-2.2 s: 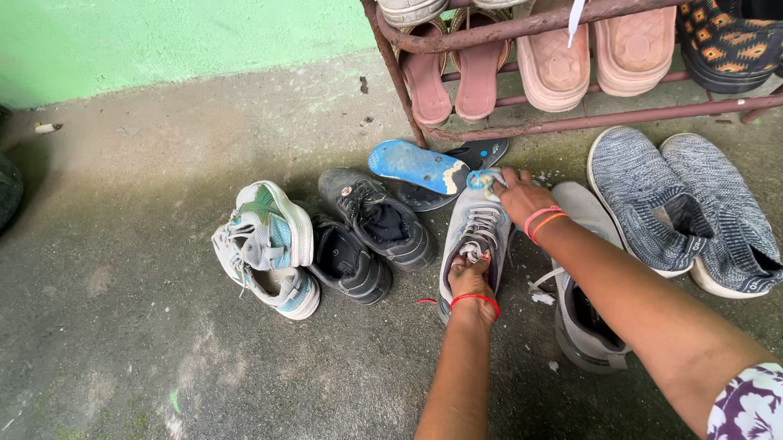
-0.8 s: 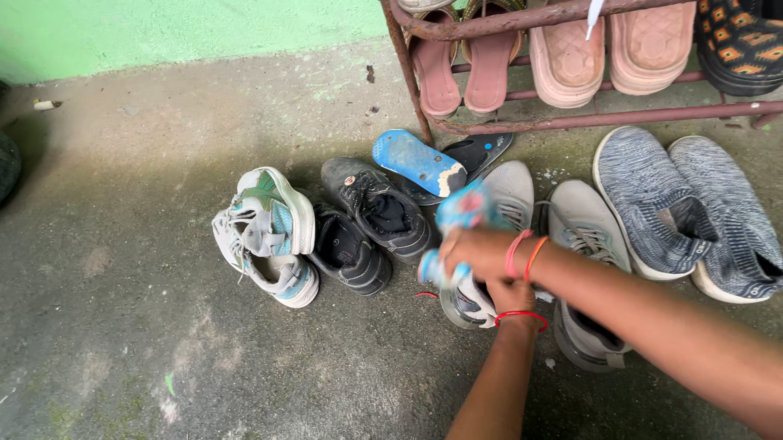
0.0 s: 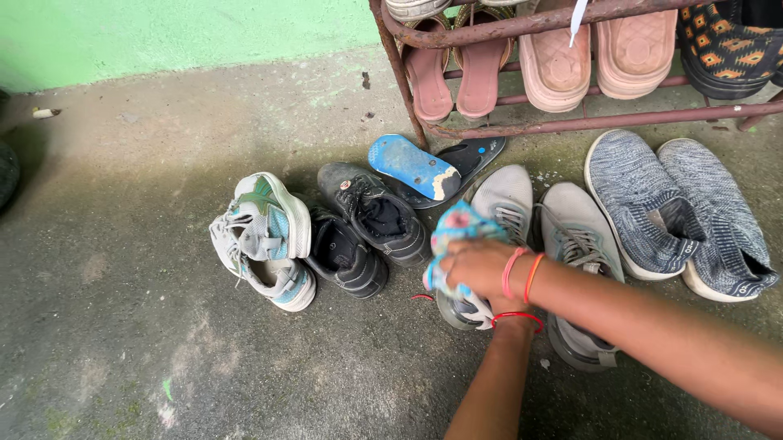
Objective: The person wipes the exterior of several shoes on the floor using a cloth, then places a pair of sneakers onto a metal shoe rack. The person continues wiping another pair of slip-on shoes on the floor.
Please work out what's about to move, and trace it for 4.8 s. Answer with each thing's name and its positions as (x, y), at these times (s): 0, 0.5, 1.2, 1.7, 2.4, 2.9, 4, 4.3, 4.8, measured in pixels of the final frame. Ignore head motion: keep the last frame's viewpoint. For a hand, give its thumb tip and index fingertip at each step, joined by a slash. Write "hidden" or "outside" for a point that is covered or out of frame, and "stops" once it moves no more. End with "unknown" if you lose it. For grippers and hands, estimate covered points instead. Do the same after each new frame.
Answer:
gray lace-up sneaker: (492, 232) (485, 251) (480, 250) (474, 238) (497, 251) (478, 252) (468, 243) (468, 243) (468, 223)
blue floral cloth: (455, 238) (464, 200) (504, 189) (500, 232) (505, 205) (488, 225) (500, 227) (492, 238) (478, 286)
left hand: (526, 263)/(520, 253) (528, 262)/(508, 250) (517, 256)/(500, 240) (486, 244)/(472, 241) (481, 235)/(472, 250) (454, 237)/(452, 247) (445, 238)/(441, 249) (445, 241)/(441, 251) (443, 242)/(448, 251)
right hand: (461, 285)/(455, 288) (494, 220)/(462, 224) (530, 222)/(496, 203) (518, 253)/(493, 229) (514, 236)/(490, 204) (506, 260)/(482, 245) (507, 234)/(493, 211) (500, 273)/(485, 248) (499, 328)/(479, 319)

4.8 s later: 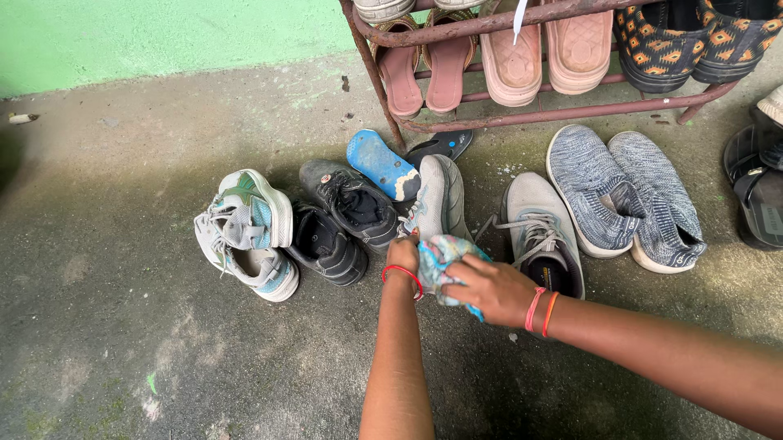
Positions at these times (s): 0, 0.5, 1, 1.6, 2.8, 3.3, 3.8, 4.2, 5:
gray lace-up sneaker: (439, 214) (443, 224) (443, 228) (435, 218) (453, 242) (460, 230) (457, 235) stops
blue floral cloth: (445, 263) (455, 289) (448, 324) (442, 280) (463, 193) (492, 184) (469, 217) (474, 176) (432, 197)
left hand: (416, 231)/(422, 240) (421, 231)/(426, 248) (415, 230)/(419, 239) (409, 232)/(419, 244) (443, 239)/(430, 262) (464, 251)/(445, 249) (477, 255)/(454, 253) (478, 256)/(460, 250) (479, 254)/(460, 249)
right hand: (465, 298)/(447, 291) (458, 333)/(461, 321) (480, 347)/(461, 342) (465, 280)/(449, 269) (494, 210)/(458, 193) (514, 202)/(485, 182) (497, 233)/(460, 223) (496, 191)/(475, 183) (464, 206)/(436, 204)

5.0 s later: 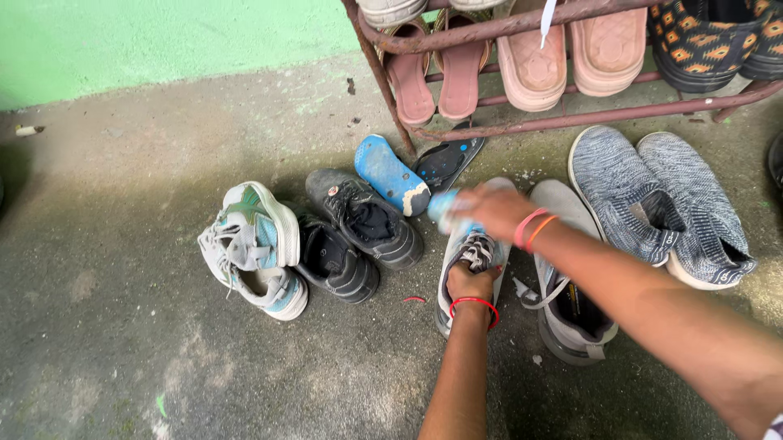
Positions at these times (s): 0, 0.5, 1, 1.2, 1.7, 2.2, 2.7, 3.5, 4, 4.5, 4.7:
gray lace-up sneaker: (475, 252) (480, 247) (480, 251) (465, 253) (480, 244) (471, 257) (464, 266) (475, 241) (461, 252) (462, 241) (478, 251)
blue floral cloth: (448, 209) (509, 166) (511, 188) (520, 162) (418, 301) (520, 182) (475, 211) (430, 295) (524, 179) (555, 185) (557, 191)
left hand: (499, 271)/(478, 264) (501, 274)/(480, 267) (495, 263)/(481, 268) (485, 283)/(485, 276) (501, 301)/(500, 287) (495, 310)/(498, 305) (495, 307)/(498, 302) (493, 299)/(494, 290) (483, 307)/(477, 286) (470, 268)/(457, 262) (463, 212)/(434, 217)
right hand: (482, 219)/(452, 216) (519, 187)/(516, 183) (533, 204)/(510, 191) (527, 186)/(517, 159) (438, 321)/(423, 315) (550, 200)/(521, 187) (514, 228)/(477, 213) (469, 299)/(434, 293) (535, 187)/(524, 164) (566, 191)/(554, 169) (576, 198)/(560, 163)

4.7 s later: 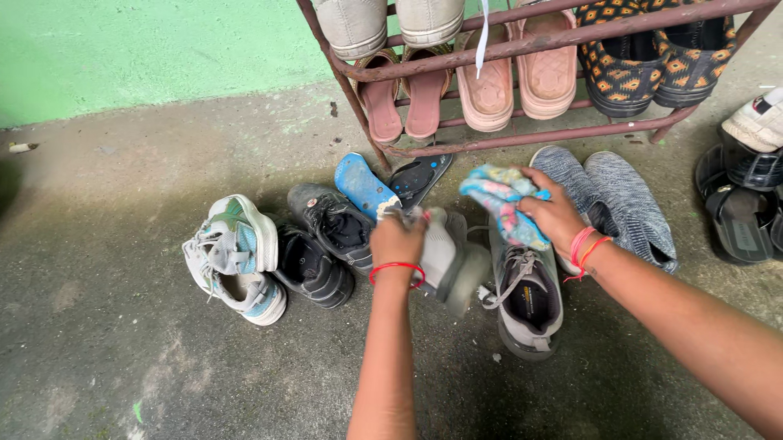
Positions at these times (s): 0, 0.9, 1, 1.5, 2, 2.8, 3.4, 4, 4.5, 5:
gray lace-up sneaker: (440, 254) (445, 196) (439, 187) (428, 209) (428, 211) (424, 214) (429, 214) (441, 209) (424, 220) (412, 207)
blue floral cloth: (504, 200) (494, 210) (495, 218) (504, 148) (532, 129) (558, 121) (548, 134) (492, 145) (445, 188) (450, 191)
left hand: (426, 219)/(402, 224) (427, 161)/(398, 166) (413, 157)/(388, 166) (389, 162)/(390, 178) (389, 155)/(385, 166) (379, 160)/(374, 170) (393, 156)/(386, 171) (409, 147)/(401, 172) (403, 155)/(403, 172) (383, 156)/(387, 171)
right hand: (519, 206)/(506, 177) (507, 228)/(463, 225) (502, 232)/(460, 232) (504, 172)/(468, 153) (499, 158)/(483, 144) (501, 150)/(488, 139) (503, 154)/(493, 139) (481, 172)/(470, 145) (458, 230)/(444, 217) (463, 236)/(450, 226)

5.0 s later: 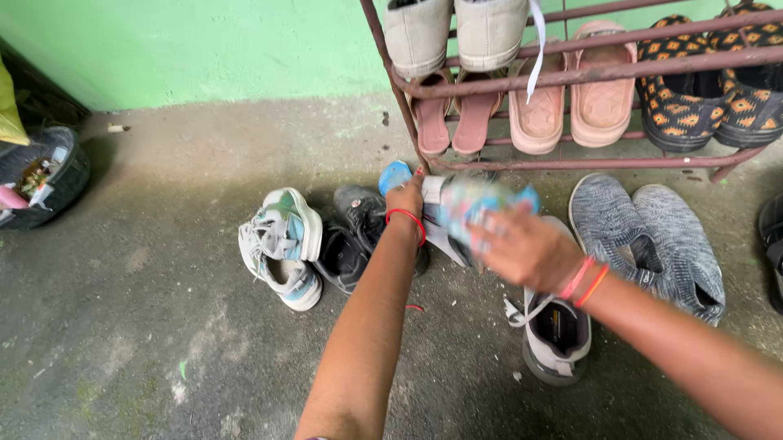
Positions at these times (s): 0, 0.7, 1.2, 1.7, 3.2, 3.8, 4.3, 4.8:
gray lace-up sneaker: (443, 220) (439, 223) (440, 207) (440, 225) (481, 272) (472, 280) stops
gray lace-up sneaker: (555, 308) (555, 308) (555, 308) (555, 308) (555, 308) (552, 301) (552, 295) (546, 294)
blue floral cloth: (477, 208) (481, 238) (419, 237) (469, 213) (679, 268) stops
left hand: (420, 168)/(422, 183) (398, 185)/(402, 194) (405, 181)/(408, 191) (400, 181)/(404, 191) (492, 314)/(481, 274) (475, 268)/(457, 236) (445, 295)/(431, 278) (481, 324)/(450, 310)
right hand: (488, 253)/(477, 242) (503, 275)/(486, 266) (456, 269)/(430, 259) (496, 231)/(487, 204) (611, 289)/(614, 231) (560, 330)/(579, 273) (575, 301)/(576, 264) (548, 308)/(553, 269)

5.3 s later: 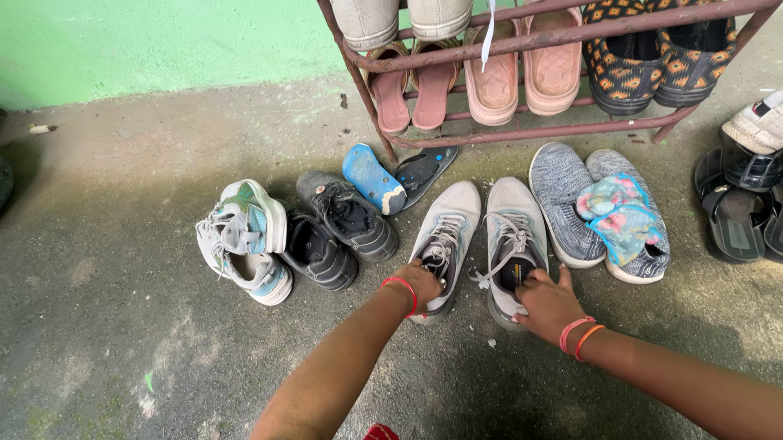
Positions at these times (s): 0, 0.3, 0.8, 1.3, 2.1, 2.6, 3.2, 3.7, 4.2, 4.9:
gray lace-up sneaker: (444, 247) (444, 241) (451, 242) (457, 247) (478, 243) (511, 200) (625, 84) (632, 46) outside outside
gray lace-up sneaker: (516, 251) (515, 246) (517, 244) (519, 246) (553, 235) (625, 190) (754, 95) (755, 47) outside outside
left hand: (420, 314)/(424, 298) (423, 300)/(429, 289) (455, 291)/(456, 268) (470, 272)/(463, 249) (488, 247)/(477, 222) (514, 215)/(491, 187) (630, 157)/(617, 133) (637, 114)/(630, 96) (569, 10)/outside outside
right hand: (516, 322)/(521, 299) (513, 313)/(513, 290) (517, 291)/(518, 271) (522, 279)/(524, 258) (558, 268)/(559, 237) (629, 226)/(633, 170) (775, 156)/(780, 105) (764, 98)/outside outside outside

